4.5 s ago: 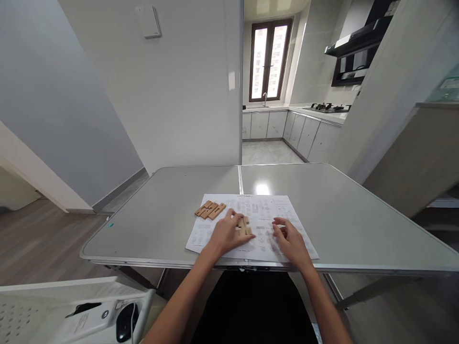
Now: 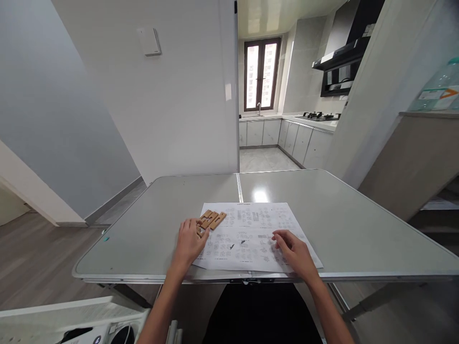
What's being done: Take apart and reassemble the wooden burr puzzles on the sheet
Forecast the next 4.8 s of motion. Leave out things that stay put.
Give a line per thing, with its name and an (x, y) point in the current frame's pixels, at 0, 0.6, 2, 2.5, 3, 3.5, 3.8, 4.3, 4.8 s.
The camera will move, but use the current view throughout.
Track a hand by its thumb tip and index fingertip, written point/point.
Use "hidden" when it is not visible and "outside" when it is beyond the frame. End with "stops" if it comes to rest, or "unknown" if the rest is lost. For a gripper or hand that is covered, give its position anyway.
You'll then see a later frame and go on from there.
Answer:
dark wooden slotted slat: (218, 221) (223, 222) (270, 240) (264, 237) (266, 242) (263, 248) (261, 252) (262, 254) (264, 256)
dark wooden notched slat: (209, 220) hidden (248, 229) (249, 239) (251, 245) (250, 247) (248, 251) (249, 253) (252, 256)
left hand: (206, 229)/(202, 225) (221, 227)/(217, 214) (239, 226)/(241, 233) (242, 233)/(242, 245) (245, 238)/(239, 252) (242, 239)/(240, 252) (242, 242)/(240, 255) (243, 244)/(240, 256) (246, 247)/(243, 261)
right hand: (276, 235)/(273, 237) (275, 235)/(273, 237) (266, 247)/(271, 228) (262, 253)/(266, 225) (267, 261)/(268, 228) (260, 268)/(265, 233) (258, 273)/(262, 237) (258, 277)/(262, 240) (263, 281)/(266, 239)

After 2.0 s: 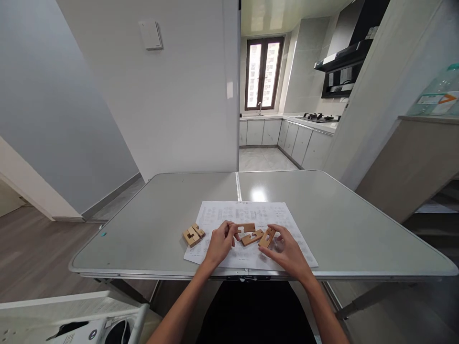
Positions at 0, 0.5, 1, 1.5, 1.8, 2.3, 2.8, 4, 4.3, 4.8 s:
dark wooden slotted slat: (267, 239) (261, 236) (263, 240) (260, 246) (258, 250) (258, 251) (260, 254) (257, 255) (257, 256) (261, 257)
dark wooden notched slat: (245, 227) (247, 237) (248, 243) (247, 245) (245, 249) (247, 251) (249, 254) (261, 255) (262, 256) (257, 255)
left hand: (237, 224)/(238, 231) (239, 231)/(239, 243) (243, 236)/(236, 250) (239, 237)/(237, 250) (240, 240)/(237, 253) (240, 242)/(237, 254) (243, 245)/(239, 259) (251, 248)/(248, 262) (252, 248)/(249, 263) (247, 247)/(245, 262)
right hand: (262, 246)/(268, 227) (259, 251)/(263, 224) (263, 259)/(265, 227) (257, 265)/(263, 232) (255, 270)/(259, 235) (255, 274)/(259, 239) (259, 278)/(263, 237) (258, 276)/(259, 243) (260, 279)/(257, 242) (264, 279)/(262, 242)

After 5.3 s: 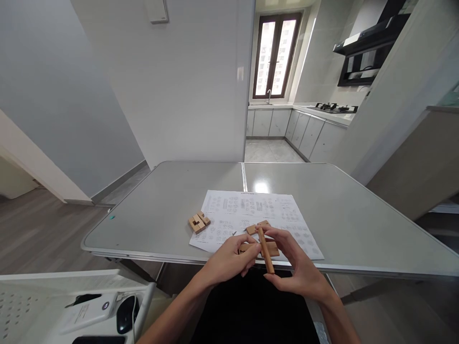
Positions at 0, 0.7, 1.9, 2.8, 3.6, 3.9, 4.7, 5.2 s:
dark wooden slotted slat: (265, 250) (264, 251) (232, 220) (257, 232) (254, 239) (254, 238) (286, 200) (294, 197)
dark wooden notched slat: (261, 248) (261, 249) (233, 215) (258, 224) (256, 229) (256, 228) (286, 196) (291, 194)
dark wooden notched slat: (256, 227) (256, 227) (264, 221) (260, 236) (258, 243) (256, 243) (288, 204) (298, 200)
left hand: (264, 244)/(259, 255) (263, 244)/(256, 255) (232, 226)/(236, 227) (256, 243)/(263, 241) (258, 251)/(250, 221) (255, 249)/(247, 219) (197, 221)/(196, 216) (193, 221)/(192, 218)
right hand: (267, 273)/(265, 235) (265, 276)/(262, 236) (264, 227)/(268, 214) (257, 247)/(264, 221) (260, 249)/(259, 224) (256, 250)/(259, 224) (279, 202)/(292, 195) (282, 200)/(299, 193)

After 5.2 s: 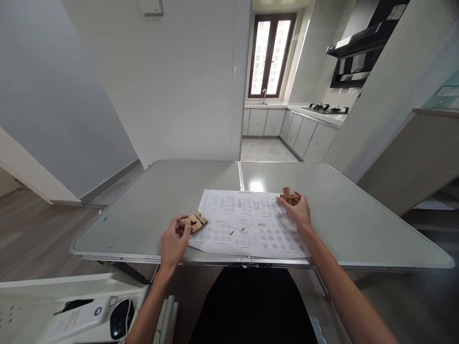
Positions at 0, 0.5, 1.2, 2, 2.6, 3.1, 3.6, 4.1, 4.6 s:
dark wooden notched slat: (293, 200) hidden hidden (283, 194) stops
light wooden notched block: (194, 225) (190, 223) (201, 204) (233, 187) (234, 177) (233, 177) (238, 181) (245, 187) (245, 185)
light wooden notched block: (202, 219) (199, 218) (209, 203) (242, 188) (247, 183) (248, 183) (246, 183) (245, 189) (244, 188)
light wooden notched block: (198, 222) (194, 221) (205, 205) (237, 187) (238, 178) stops
left hand: (190, 223)/(188, 219) (202, 220)/(187, 207) (212, 214)/(201, 201) (243, 205)/(238, 187) (239, 193)/(233, 181) (236, 191)/(230, 182) (241, 198)/(238, 184) (246, 204)/(244, 190) (248, 201)/(246, 189)

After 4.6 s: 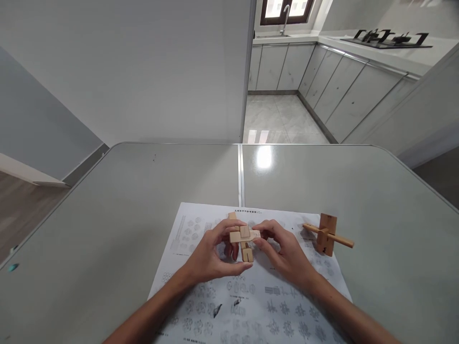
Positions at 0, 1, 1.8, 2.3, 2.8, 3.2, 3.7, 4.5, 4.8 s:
light wooden notched block: (246, 245) (225, 216) (230, 221) (236, 228) (242, 235) (244, 240) (243, 240) (246, 237) (267, 213)
light wooden notched block: (245, 236) (222, 210) (227, 215) (233, 219) (237, 229) (240, 232) (239, 230) (242, 232) (270, 209)
light wooden notched block: (233, 219) (240, 235) (250, 235) (249, 228) (253, 233) (247, 238) (247, 235) (251, 232) (265, 217)
left hand: (251, 268)/(248, 230) (232, 225)/(222, 205) (238, 235)/(227, 209) (243, 243)/(234, 212) (247, 253)/(242, 221) (250, 257)/(248, 223) (247, 257)/(244, 221) (246, 254)/(244, 217) (233, 227)/(235, 215)
right hand: (257, 237)/(254, 234) (245, 248)/(236, 236) (245, 250)/(253, 221) (257, 233)/(250, 225) (256, 237)/(252, 232) (254, 242)/(249, 237) (256, 233)/(251, 231) (258, 229)/(257, 248) (268, 216)/(265, 224)

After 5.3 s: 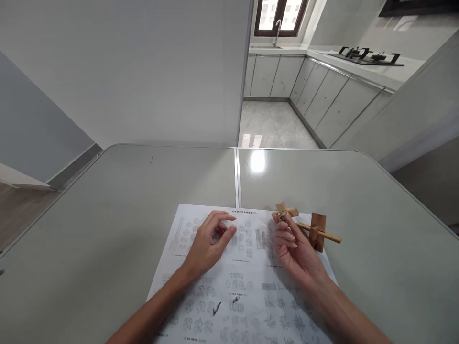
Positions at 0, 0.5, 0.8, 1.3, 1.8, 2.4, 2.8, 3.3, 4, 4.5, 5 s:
dark wooden slotted slat: (321, 233) (321, 233) (321, 233) (321, 233) (321, 233) (321, 233) (321, 233) (321, 233) (321, 233) (317, 224) (320, 211)
dark wooden notched slat: (317, 232) (317, 232) (317, 232) (317, 232) (317, 232) (317, 232) (317, 232) (317, 232) (317, 232) (315, 219) (325, 207)
dark wooden notched slat: (313, 235) (313, 235) (313, 235) (313, 235) (313, 235) (313, 235) (313, 235) (313, 235) (313, 235) (311, 226) (316, 204)
left hand: (234, 227)/(236, 224) (234, 227)/(236, 226) (234, 227)/(236, 228) (236, 230)/(237, 234) (236, 231)/(236, 236) (236, 231)/(236, 237) (237, 231)/(236, 232) (239, 235)/(237, 230) (238, 233)/(238, 231) stops
right hand: (287, 217)/(284, 216) (274, 222)/(271, 222) (248, 234)/(244, 243) (252, 234)/(252, 245) (250, 237)/(252, 248) (245, 240)/(248, 251) (245, 238)/(247, 248) (249, 233)/(251, 243) (287, 207)/(273, 223) (310, 215)/(304, 232) (315, 217)/(324, 233)

